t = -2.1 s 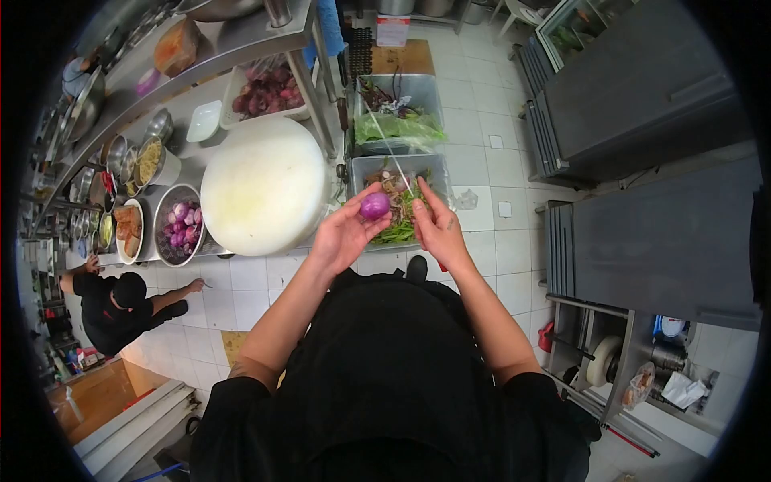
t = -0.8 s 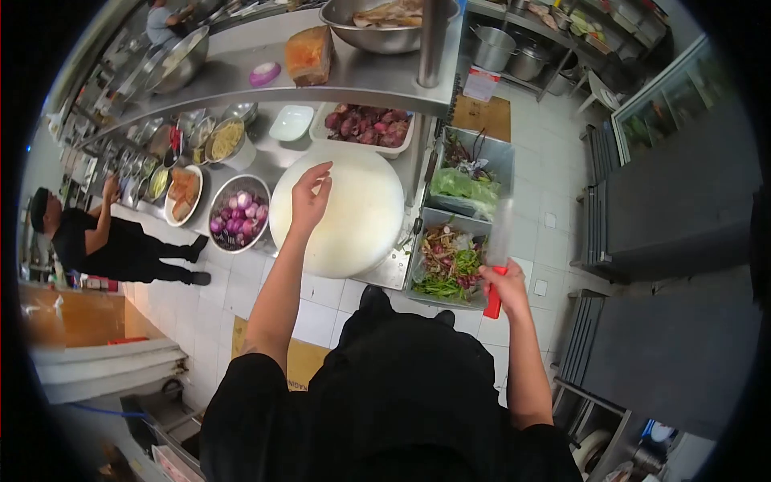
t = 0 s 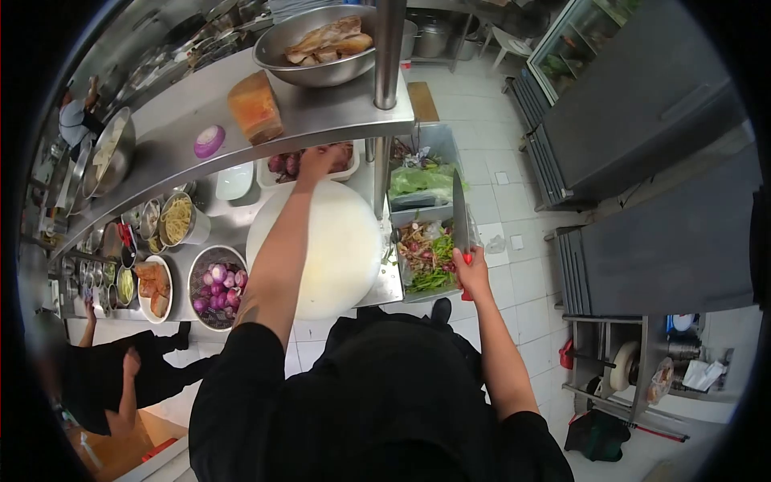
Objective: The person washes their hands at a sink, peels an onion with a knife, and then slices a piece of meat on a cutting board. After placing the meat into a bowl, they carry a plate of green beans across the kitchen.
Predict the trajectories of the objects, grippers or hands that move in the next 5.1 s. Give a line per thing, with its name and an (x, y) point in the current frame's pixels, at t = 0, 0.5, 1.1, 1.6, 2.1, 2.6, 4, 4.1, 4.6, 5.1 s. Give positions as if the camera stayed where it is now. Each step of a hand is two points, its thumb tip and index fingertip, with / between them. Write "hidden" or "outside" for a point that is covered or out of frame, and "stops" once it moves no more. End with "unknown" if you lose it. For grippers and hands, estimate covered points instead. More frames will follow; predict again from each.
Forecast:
red onion with skin: hidden (391, 251) (439, 270) (437, 276) (448, 288) (446, 289) (335, 205) stops
red-handled chef's knife: (461, 233) (486, 239) (447, 279) (443, 289) (475, 268) (470, 275) (517, 294) (494, 294) (327, 269) (336, 268)
block of pork belly: (255, 107) (255, 107) (255, 107) (255, 107) (255, 107) (255, 107) (255, 107) (255, 107) (281, 285) (277, 285)
left hand: (337, 151)/(329, 146) (381, 254)/(384, 235) (453, 279)/(450, 267) (449, 290)/(444, 276) (458, 296)/(448, 273) (440, 287)/(451, 281) (431, 254)/(423, 247) (371, 266)/(364, 259) (296, 293)/(283, 267) (306, 285)/(299, 264)
right hand: (459, 252)/(469, 247) (496, 259)/(497, 247) (479, 289)/(483, 276) (476, 299)/(481, 290) (493, 288)/(498, 282) (487, 291)/(493, 283) (535, 324)/(539, 306) (519, 320)/(520, 301) (353, 299)/(356, 286) (372, 305)/(374, 288)

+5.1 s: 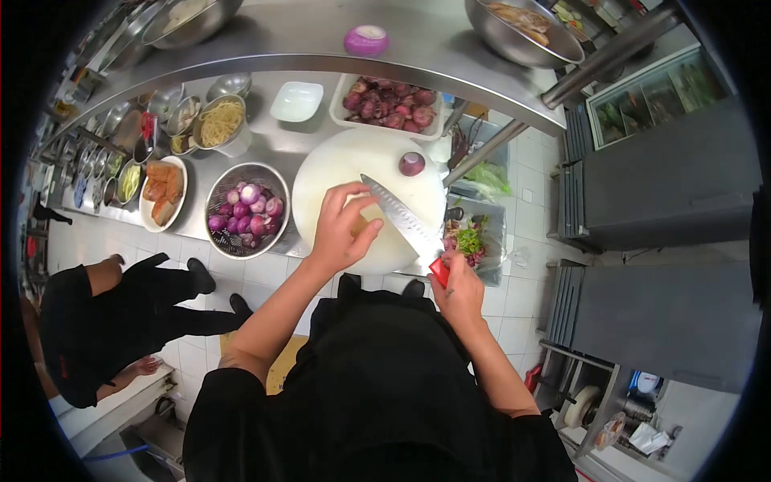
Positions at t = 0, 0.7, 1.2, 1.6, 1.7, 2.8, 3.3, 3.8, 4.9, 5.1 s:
red-handled chef's knife: (410, 227) (432, 254) (415, 236) (372, 234) (372, 235) (366, 232) (371, 238) (364, 240) (355, 229) (351, 225)
left hand: (385, 234)/(387, 210) (478, 236)/(485, 233) (355, 217)/(354, 211) (356, 242)/(355, 231) (356, 242)/(354, 231) (353, 239)/(355, 229) (353, 240)/(353, 232) (347, 242)/(346, 234) stops
right hand: (434, 275)/(446, 259) (446, 288)/(459, 281) (433, 274)/(440, 270) (404, 273)/(414, 271) (405, 277)/(417, 275) (395, 272)/(401, 267) (397, 271)/(402, 269) (403, 280)/(409, 276) (385, 268)/(391, 264) (381, 262)/(387, 259)

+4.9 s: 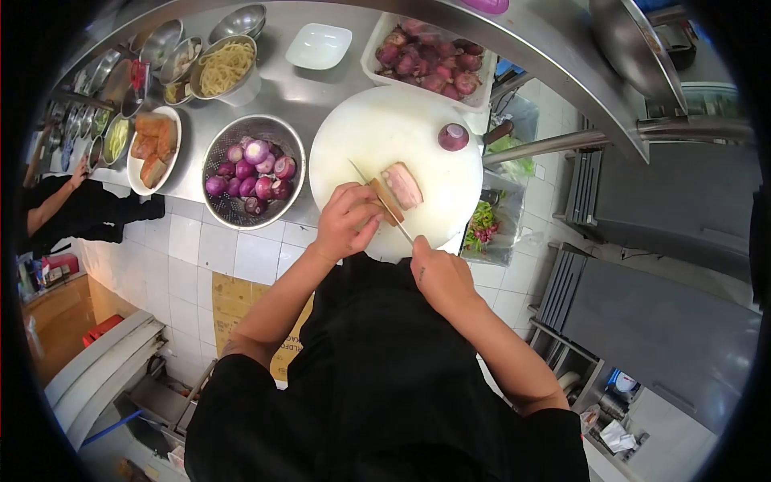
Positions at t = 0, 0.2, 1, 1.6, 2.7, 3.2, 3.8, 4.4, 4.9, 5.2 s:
red-handled chef's knife: (392, 214) (385, 205) (455, 213) (462, 226) (446, 210) (407, 161) stops
block of pork belly: (372, 207) (373, 205) outside (639, 39) (639, 39) (639, 39) hidden hidden hidden hidden
pork belly slices: (401, 187) (401, 187) (401, 187) (401, 187) (375, 203) (160, 239) (128, 148) (103, 147) (95, 158) (78, 191)
small steel bowl: (239, 24) (239, 24) (239, 24) (239, 24) (239, 24) (239, 24) (239, 24) (239, 24) (137, 146) (92, 185)
right hand: (418, 258)/(424, 254) (411, 248)/(417, 244) (473, 269)/(475, 275) (487, 277)/(492, 282) (457, 260)/(466, 255) (427, 214)/(430, 193) (249, 48)/(258, 47) (228, 14)/(236, 12) (125, 141)/(128, 137) (93, 187)/(99, 184)

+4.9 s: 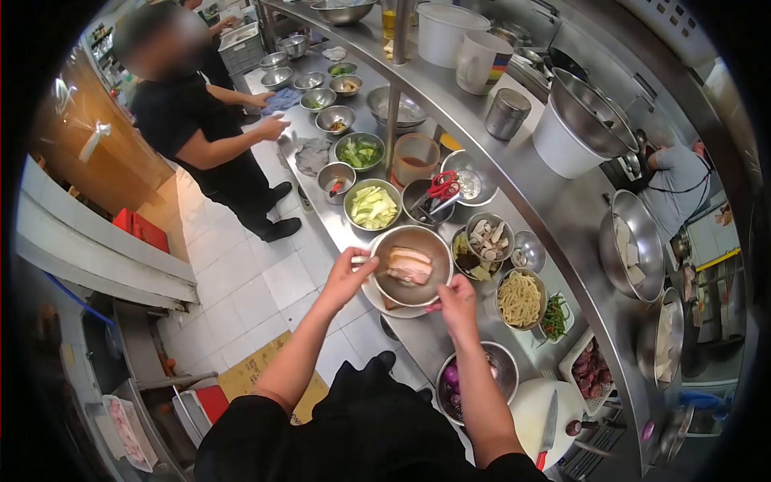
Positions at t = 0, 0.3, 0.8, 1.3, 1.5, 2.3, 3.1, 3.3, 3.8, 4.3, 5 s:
pork belly slices: (410, 265) (342, 241) (290, 157) (288, 124) hidden hidden hidden hidden hidden hidden hidden
small steel bowl: (411, 266) (339, 236) (287, 153) (294, 120) (294, 120) (294, 120) (294, 120) hidden hidden hidden hidden
white square dish for green beans: (555, 317) (555, 317) (555, 317) (555, 317) (555, 317) (549, 322) (539, 367) (442, 378) (211, 304) (137, 258) (135, 123)
left hand: (375, 263)/(366, 254) (314, 253)/(310, 255) (279, 166)/(280, 165) (292, 161)/(294, 163) (292, 256)/(293, 256) (309, 390)/(308, 390) (280, 388)/(282, 383) (272, 372)/(278, 363) (181, 307)/(198, 299) (120, 266)/(124, 250) (119, 128)/(125, 118)
right hand: (437, 283)/(446, 287) (387, 289)/(388, 289) (436, 359)/(430, 359) (498, 367)/(494, 366) (546, 345)/(546, 351) (558, 337)/(560, 339) (542, 396)/(544, 391) (449, 414)/(450, 405) (204, 313)/(206, 308) (136, 222)/(139, 226) (233, 168)/(235, 172)

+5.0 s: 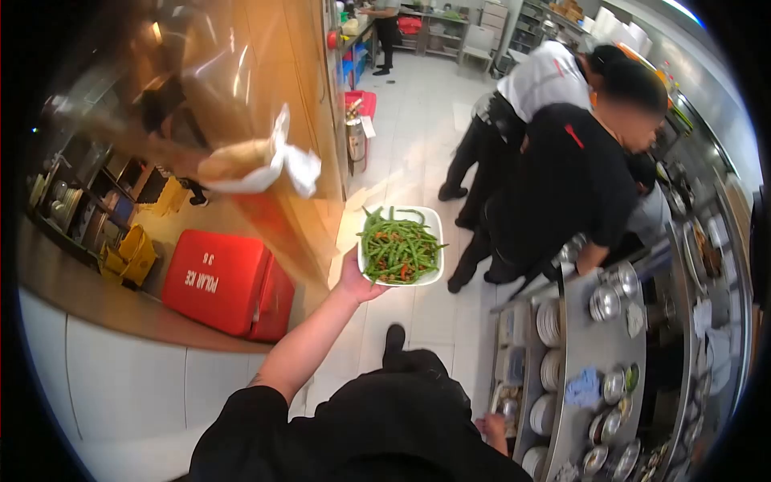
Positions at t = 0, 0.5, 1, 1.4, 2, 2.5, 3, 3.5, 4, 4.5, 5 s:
white square dish for green beans: (401, 246) (429, 114) (419, 43) (406, 38) (386, 21) (371, 16) (362, 21) (357, 27) hidden hidden hidden
left hand: (361, 241)/(394, 235) (406, 104)/(427, 103) (406, 36)/(419, 36) (397, 32)/(405, 32) (377, 18)/(384, 17) (361, 15)/(364, 18) (358, 18)/(356, 24) (401, 47)/(402, 52) (449, 70)/(450, 73) (450, 88)/(451, 92) (432, 111)/(431, 116)
right hand: (485, 410)/(482, 412) (493, 231)/(491, 236) (493, 147)/(496, 154) (441, 45)/(439, 47) (403, 15)/(403, 16) (378, 13)/(375, 15) (367, 19)/(367, 20) (360, 27)/(358, 30) (372, 46)/(373, 48) (372, 83)/(370, 87) (395, 69)/(393, 71)

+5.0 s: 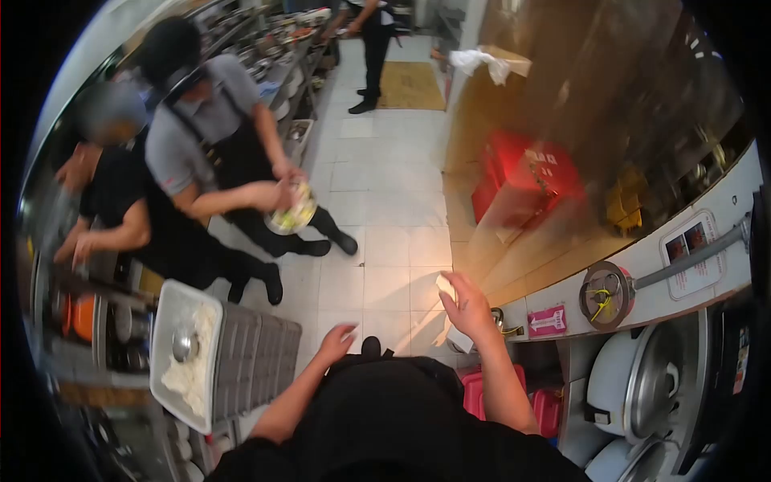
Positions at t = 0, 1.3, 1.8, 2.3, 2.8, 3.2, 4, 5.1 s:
left hand: (353, 340)/(353, 331) (361, 92)/(364, 90) (338, 120)/(335, 126) (391, 44)/(391, 45) (427, 28)/(428, 30) (415, 35)/(413, 37) (387, 27)/(384, 30) (357, 22)/(357, 27)
right hand: (446, 297)/(447, 281) (411, 68)/(413, 70) (424, 38)/(426, 41) (440, 37)/(442, 39) (439, 15)/(440, 16) (433, 7)/(432, 7) (401, 3)/(400, 2) (335, 2)/(331, 1)

